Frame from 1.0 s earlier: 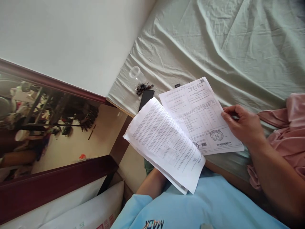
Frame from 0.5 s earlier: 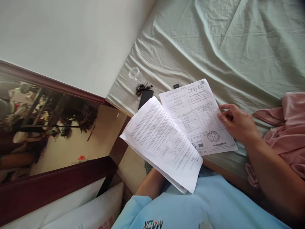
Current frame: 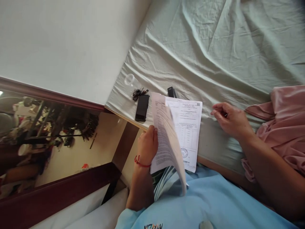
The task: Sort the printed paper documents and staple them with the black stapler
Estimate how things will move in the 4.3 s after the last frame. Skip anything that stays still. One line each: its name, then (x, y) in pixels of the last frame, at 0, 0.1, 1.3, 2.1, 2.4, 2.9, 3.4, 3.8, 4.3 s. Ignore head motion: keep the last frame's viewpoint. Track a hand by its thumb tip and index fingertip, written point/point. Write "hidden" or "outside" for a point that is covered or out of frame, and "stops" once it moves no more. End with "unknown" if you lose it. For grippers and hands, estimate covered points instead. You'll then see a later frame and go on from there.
stack of printed paper documents: (175, 135) (174, 136) (190, 127) (199, 130) (200, 130) (200, 133) (201, 134) (200, 134) (202, 136)
left hand: (157, 129)/(156, 136) (154, 130)/(151, 140) (165, 131)/(169, 128) (178, 120)/(179, 116) (180, 121)/(180, 117) (173, 117)/(177, 117) (169, 119)/(176, 117) (169, 118)/(171, 111) (167, 111)/(171, 108)
right hand: (213, 111)/(212, 110) (213, 108)/(212, 108) (215, 107)/(205, 106) (215, 106)/(214, 108) (214, 108)/(214, 110) (214, 107)/(218, 116) (215, 107)/(214, 113) (215, 107)/(213, 112) (212, 109)/(211, 112)

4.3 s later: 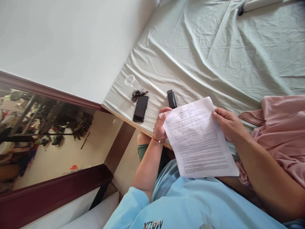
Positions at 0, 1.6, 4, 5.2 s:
stack of printed paper documents: (198, 139) (202, 138) (202, 133) (195, 126)
left hand: (165, 112)/(169, 110) (175, 112)/(171, 114) (156, 113)/(163, 116) (171, 125)/(173, 131)
right hand: (208, 113)/(208, 116) (215, 111)/(217, 119) (216, 108)/(216, 114) (214, 110)/(211, 112)

